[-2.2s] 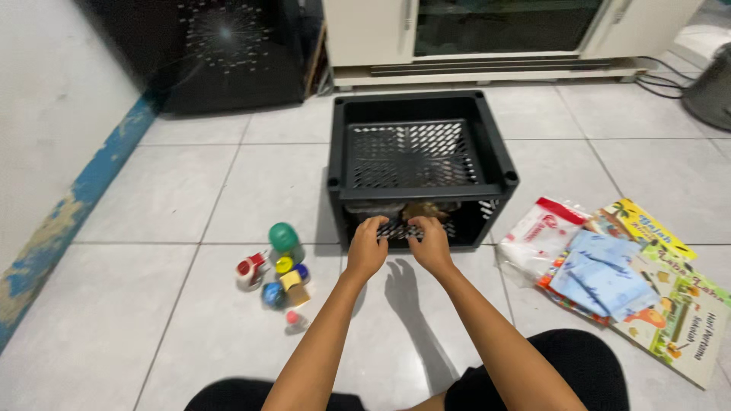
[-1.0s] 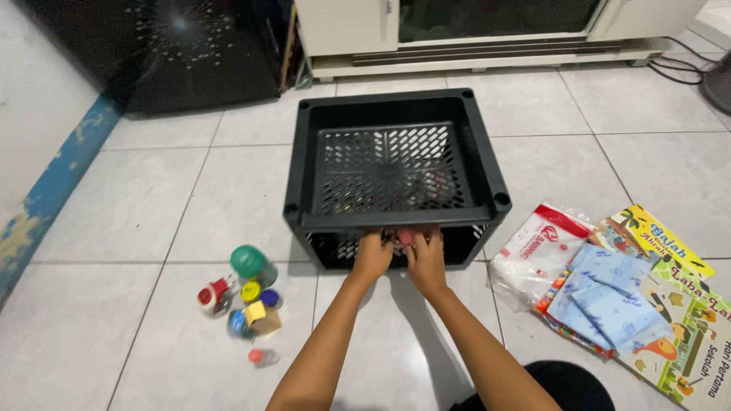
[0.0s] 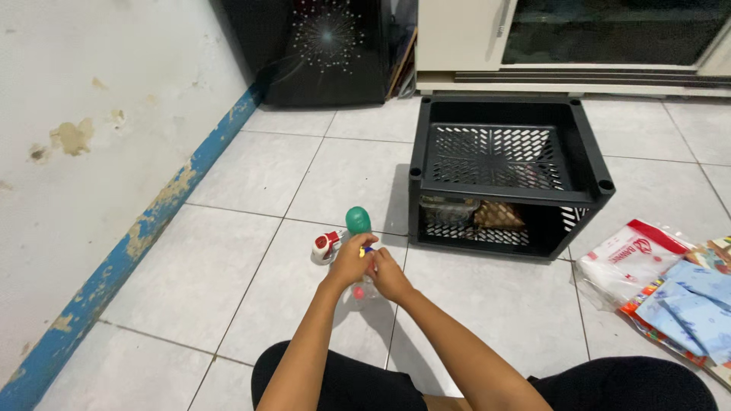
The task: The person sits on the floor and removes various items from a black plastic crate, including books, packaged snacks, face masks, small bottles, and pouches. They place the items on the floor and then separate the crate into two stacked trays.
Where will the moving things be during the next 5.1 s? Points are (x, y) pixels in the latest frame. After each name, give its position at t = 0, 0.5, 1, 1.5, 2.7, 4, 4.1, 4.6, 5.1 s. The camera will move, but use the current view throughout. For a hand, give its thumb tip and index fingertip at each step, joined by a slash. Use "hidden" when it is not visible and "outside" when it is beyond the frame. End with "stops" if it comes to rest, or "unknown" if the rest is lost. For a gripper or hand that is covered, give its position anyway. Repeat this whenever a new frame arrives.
clear bottle with large pink cap: (391, 268) (367, 273) stops
white packet with red stripe: hidden hidden hidden hidden (386, 229) hidden hidden hidden (282, 311)
left hand: (371, 254)/(375, 239) (434, 245)/(439, 231) (496, 222)/(491, 219) (495, 222)/(489, 213) (379, 237)/(366, 225) (493, 235)/(494, 228) (497, 236)/(498, 234) (498, 235)/(496, 226) (447, 231)/(437, 225)
right hand: (366, 270)/(369, 257) (450, 254)/(450, 239) (517, 209)/(521, 208) (527, 196)/(522, 197) (408, 241)/(416, 233) (506, 228)/(512, 228) (506, 225)/(513, 219) (510, 229)/(513, 231) (443, 209)/(448, 206)

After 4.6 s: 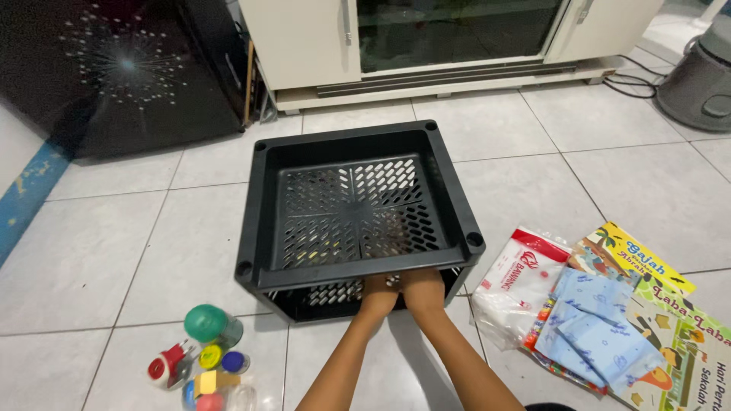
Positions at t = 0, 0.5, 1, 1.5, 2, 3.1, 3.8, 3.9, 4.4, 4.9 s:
slim white spray bottle: hidden (296, 331) (182, 385) (194, 400) outside stops
cream-colored packet: hidden hidden hidden hidden hidden (394, 286) (149, 398) (167, 408) outside outside
left hand: (396, 280)/(392, 267) (311, 332)/(300, 322) (203, 403)/(185, 391) (221, 376)/(211, 358) (362, 297)/(359, 280) (379, 280)/(365, 278) (155, 393)/(121, 386) (163, 402)/(135, 397) (247, 358)/(226, 335) (373, 295)/(366, 288)
right hand: (406, 271)/(411, 271) (288, 322)/(298, 310) (203, 367)/(204, 359) (308, 332)/(307, 327) (391, 267)/(396, 262) (396, 287)/(401, 277) (237, 362)/(259, 336) (236, 362)/(259, 337) (302, 325)/(320, 310) (405, 261)/(423, 262)

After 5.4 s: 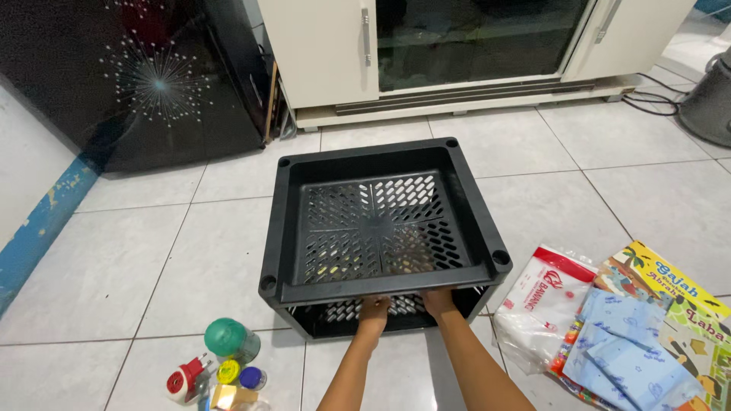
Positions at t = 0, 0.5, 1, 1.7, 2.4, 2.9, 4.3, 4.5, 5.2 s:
brown leather pouch: (410, 315) (417, 324) outside (140, 408) outside stops
black and yellow Dior box: hidden hidden hidden hidden hidden (357, 288) (359, 360) outside outside
left hand: (389, 294)/(390, 301) (381, 300)/(380, 329) (227, 385)/(238, 407) outside (304, 327)/(303, 319) (344, 288)/(330, 272) (328, 346)/(345, 346) (273, 397)/(288, 394) outside
right hand: (426, 264)/(420, 259) (439, 324)/(439, 322) (297, 386)/(284, 383) (174, 392)/(183, 389) (319, 333)/(319, 319) (372, 266)/(382, 252) (394, 359)/(399, 364) outside outside

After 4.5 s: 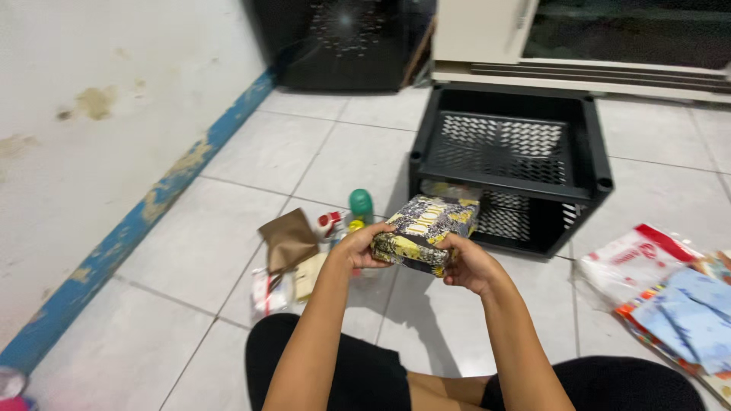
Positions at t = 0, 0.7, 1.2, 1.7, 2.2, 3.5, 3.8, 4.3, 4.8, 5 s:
black and yellow Dior box: (425, 232) (240, 221) (238, 243) (231, 232) stops
clear plastic container with sponges: (449, 192) (449, 192) (449, 192) (449, 192) (448, 208) (415, 215) (298, 197) (211, 302) (210, 306) (197, 315)
left hand: (394, 229)/(398, 239) (218, 240)/(229, 240) (233, 270)/(229, 273) (347, 221)/(345, 212) (442, 230)/(440, 222) (378, 231)/(381, 234) (270, 231)/(273, 235) (199, 337)/(190, 336) (212, 286)/(181, 275) (267, 244)/(247, 224)
right hand: (442, 244)/(439, 249) (266, 232)/(260, 230) (268, 262)/(268, 258) (383, 217)/(382, 213) (468, 195)/(465, 195) (452, 252)/(447, 247) (345, 233)/(344, 224) (254, 296)/(255, 296) (249, 273)/(256, 259) (298, 240)/(302, 219)

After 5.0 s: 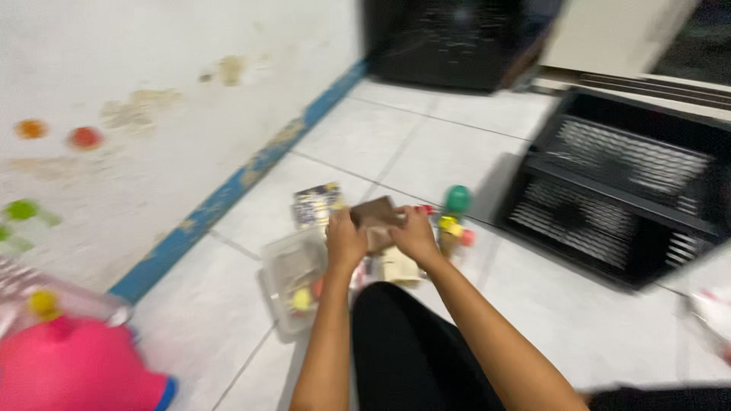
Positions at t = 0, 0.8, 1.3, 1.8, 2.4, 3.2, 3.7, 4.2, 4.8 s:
black plastic two-tier crate: (617, 185) (634, 189) (639, 193) (627, 189) (623, 193) (615, 192) (605, 193) (606, 189) (655, 170)
left hand: (364, 228)/(348, 206) (578, 195)/(564, 167) (538, 195)/(545, 164) (508, 194)/(502, 180) (500, 207)/(493, 198) (639, 306)/(633, 271) (693, 304)/(700, 289) (691, 295)/(680, 301) (546, 203)/(535, 192)
right hand: (393, 229)/(398, 210) (595, 240)/(629, 216) (620, 236)/(651, 232) (495, 189)/(526, 188) (502, 183)/(522, 192) (705, 231)/outside (701, 250)/outside (708, 254)/outside (684, 213)/outside

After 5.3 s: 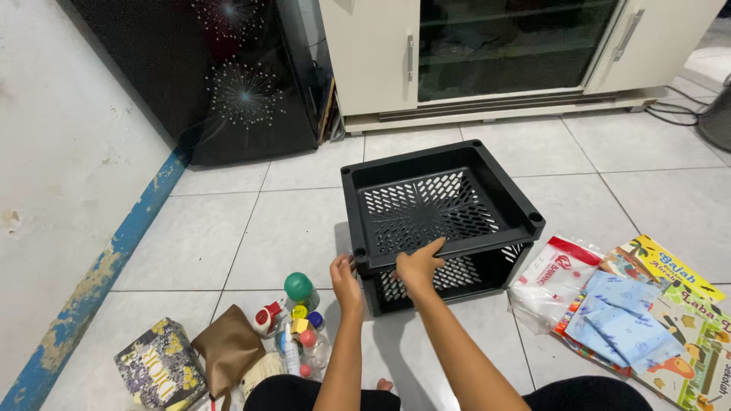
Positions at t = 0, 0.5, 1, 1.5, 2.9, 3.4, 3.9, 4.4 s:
left hand: (344, 261)/(350, 254) (364, 259)/(360, 257) (398, 279)/(383, 266) (410, 275)/(388, 265) (368, 272)/(352, 252) (379, 267)/(358, 258) (380, 264)/(360, 254) (378, 272)/(351, 263)
right hand: (403, 253)/(448, 240) (458, 248)/(474, 224) (367, 285)/(396, 257) (377, 268)/(397, 260) (429, 256)/(420, 233) (350, 259)/(368, 254) (351, 249)/(369, 245) (380, 249)/(408, 246)

